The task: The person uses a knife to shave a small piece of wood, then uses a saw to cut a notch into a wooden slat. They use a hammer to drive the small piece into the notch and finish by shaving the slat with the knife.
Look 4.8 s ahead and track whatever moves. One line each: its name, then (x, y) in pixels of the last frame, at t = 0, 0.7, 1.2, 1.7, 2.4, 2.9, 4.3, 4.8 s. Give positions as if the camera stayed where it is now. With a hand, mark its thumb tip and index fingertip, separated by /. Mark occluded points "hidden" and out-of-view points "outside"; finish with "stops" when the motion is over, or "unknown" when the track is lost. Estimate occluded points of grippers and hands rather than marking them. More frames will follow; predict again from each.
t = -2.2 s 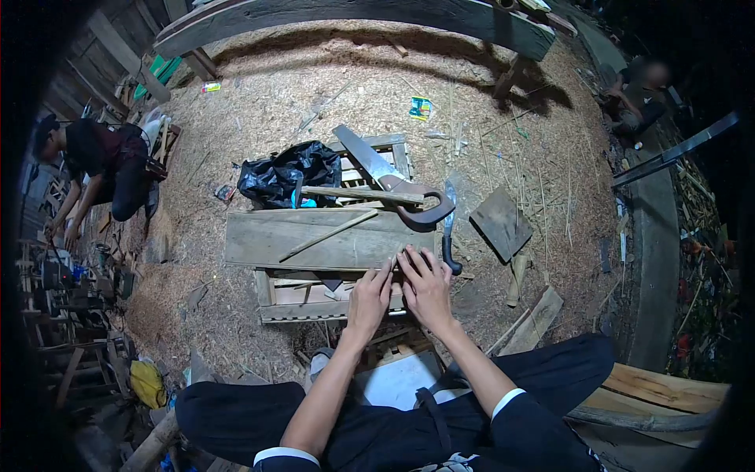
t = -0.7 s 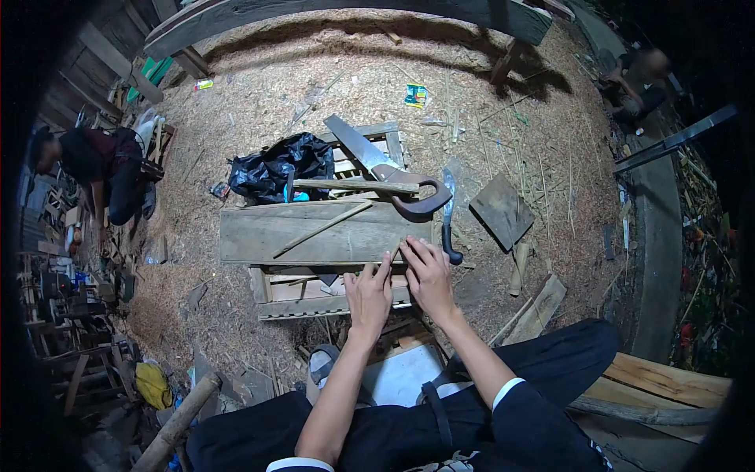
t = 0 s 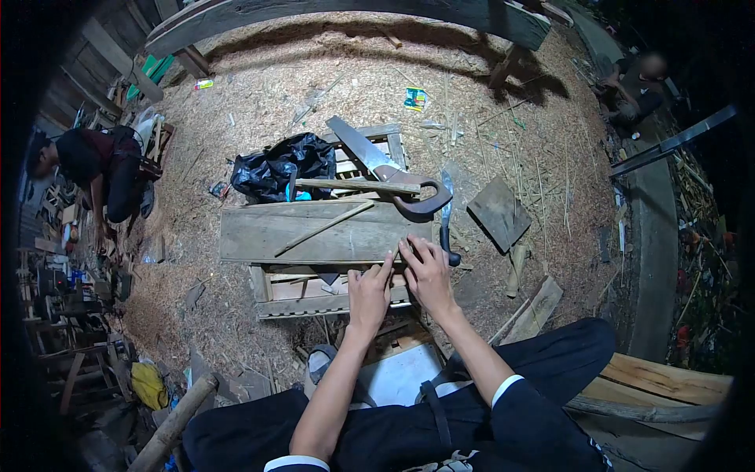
right hand: (408, 267)/(401, 239) (413, 258)/(428, 219) (414, 257)/(431, 216) (415, 259)/(424, 220) (415, 258)/(428, 218) (409, 265)/(404, 247) (409, 253)/(411, 241) (404, 249)/(411, 240)

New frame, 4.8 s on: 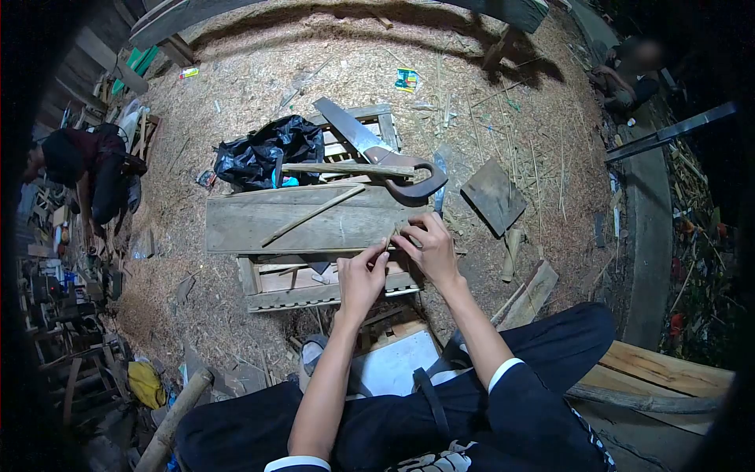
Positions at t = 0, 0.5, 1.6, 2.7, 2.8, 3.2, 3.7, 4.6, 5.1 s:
long thin wooden slat: (330, 250) (330, 250) (330, 250) (318, 287) (320, 273) (325, 263) (323, 265) (318, 213) (313, 204)
small wooden peg: (389, 238) (388, 238) (376, 238) hidden hidden hidden (429, 240) stops
left hand: (387, 253)/(385, 239) (386, 253)/(384, 239) (387, 253)/(384, 240) (392, 253)/(393, 243) (401, 253)/(397, 247) (408, 242)/(401, 234) (381, 261)/(389, 239) (399, 254)/(382, 219) (373, 251)/(381, 224)
right hand: (398, 235)/(405, 226) (398, 235)/(405, 225) (398, 235)/(396, 230) (411, 250)/(411, 239) (416, 250)/(415, 239) (422, 241)/(422, 231) (430, 241)/(429, 233) (432, 220)/(428, 214) (423, 212)/(420, 203)

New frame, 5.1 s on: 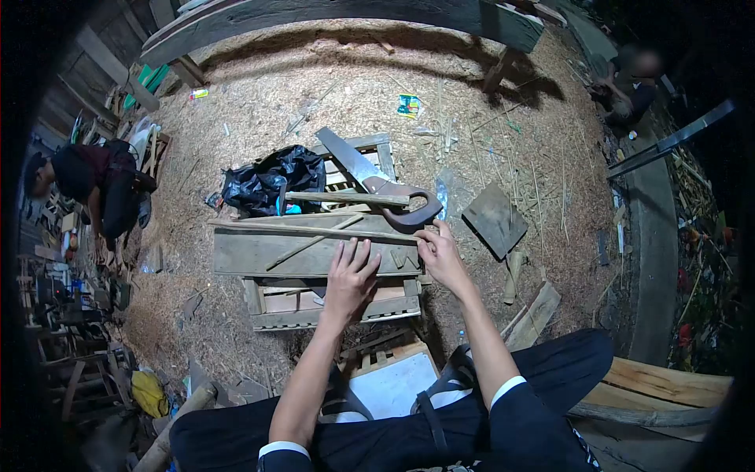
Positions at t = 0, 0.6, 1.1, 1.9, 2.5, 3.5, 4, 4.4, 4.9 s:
hand saw with brown handle: (376, 182) (376, 182) (376, 182) (376, 182) (376, 182) (376, 182) (376, 182) (375, 183) (400, 192)
long thin wooden slat: (316, 230) (315, 249) (320, 260) stops
left hand: (371, 276)/(379, 251) (376, 299)/(375, 283) (410, 266)/(413, 255) stops
right hand: (419, 239)/(417, 231) (418, 257)/(417, 249) (427, 260)/(425, 251) (424, 257)/(424, 257) (423, 256)/(422, 257) (425, 264)/(425, 251) (410, 240)/(414, 217) (412, 239)/(412, 216) (429, 249)/(431, 224)

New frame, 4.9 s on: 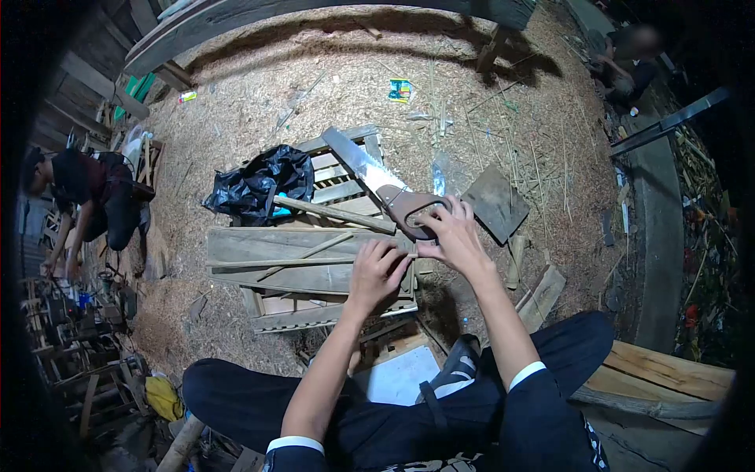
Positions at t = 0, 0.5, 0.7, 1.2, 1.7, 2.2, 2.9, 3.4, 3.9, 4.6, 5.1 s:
hand saw with brown handle: (387, 189) (400, 192) (442, 182) (430, 250) (432, 250) (435, 252) (427, 253) (427, 252) (427, 259) (427, 268) (428, 272)
right hand: (422, 244)/(423, 218) (411, 217)/(417, 215) (441, 222)/(443, 226) (441, 296)/(437, 310) (437, 292)/(436, 299) (437, 293)/(451, 275) (431, 294)/(445, 275) (429, 294)/(444, 274) (430, 303)/(443, 287) (432, 311)/(447, 293) (431, 314)/(446, 297)

